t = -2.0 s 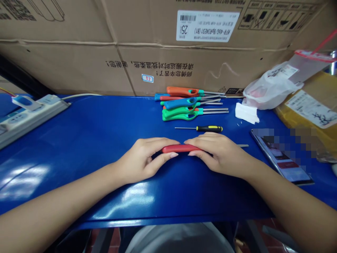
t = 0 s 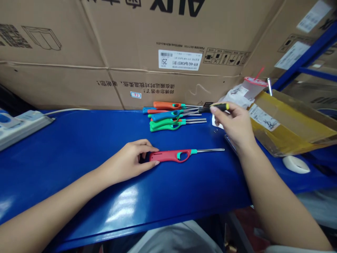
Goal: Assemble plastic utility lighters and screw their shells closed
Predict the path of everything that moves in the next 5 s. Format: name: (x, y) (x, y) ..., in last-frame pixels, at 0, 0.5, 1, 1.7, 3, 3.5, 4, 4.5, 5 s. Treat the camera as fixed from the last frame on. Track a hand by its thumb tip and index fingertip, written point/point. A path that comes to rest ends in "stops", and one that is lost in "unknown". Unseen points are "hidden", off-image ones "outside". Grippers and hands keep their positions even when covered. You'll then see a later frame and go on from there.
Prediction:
black and yellow screwdriver: (209, 108) (230, 109) (223, 112) (187, 121) (186, 129) (184, 130) (184, 130) (184, 131) (172, 136)
left hand: (159, 161)/(162, 153) (158, 162)/(161, 153) (164, 166)/(164, 157) (160, 154)/(162, 152) (159, 156)/(161, 156) (159, 157)/(161, 156) (160, 158)/(161, 158) (159, 157)/(162, 158) (160, 159)/(161, 161)
right hand: (210, 109)/(213, 109) (224, 104)/(228, 107) (221, 101)/(225, 107) (195, 104)/(194, 112) (194, 116)/(192, 120) (192, 119)/(191, 120) (191, 120)/(191, 121) (190, 119)/(191, 122) (172, 129)/(180, 130)

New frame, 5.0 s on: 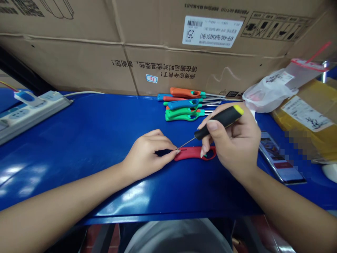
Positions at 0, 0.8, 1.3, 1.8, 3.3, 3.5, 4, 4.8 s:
black and yellow screwdriver: (210, 127) (194, 135) (191, 138) (186, 135) (192, 135) (189, 133) (198, 136) (192, 138)
left hand: (179, 151)/(180, 153) (181, 164)/(182, 152) (181, 164)/(183, 151) (180, 164)/(182, 152) (182, 162)/(187, 153) stops
right hand: (208, 118)/(217, 120) (188, 127)/(195, 127) (181, 139)/(187, 131) (186, 138)/(188, 101) (182, 141)/(173, 122) (188, 134)/(172, 112) (185, 136)/(178, 126) (188, 142)/(176, 123)

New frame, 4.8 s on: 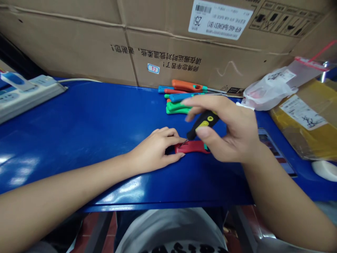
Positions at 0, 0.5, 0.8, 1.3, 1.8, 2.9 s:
red utility lighter: (199, 146) (199, 146) (199, 146) (197, 147) (189, 149) (190, 148)
black and yellow screwdriver: (200, 126) (194, 124) (193, 123) (192, 125) (196, 127) (196, 127)
left hand: (183, 153)/(188, 146) (183, 154)/(187, 148) (183, 154)/(187, 148) (183, 153)/(185, 149) stops
right hand: (194, 130)/(184, 109) (196, 128)/(179, 95) (196, 127)/(179, 98) (188, 130)/(176, 108) (183, 138)/(177, 109) (186, 137)/(179, 112)

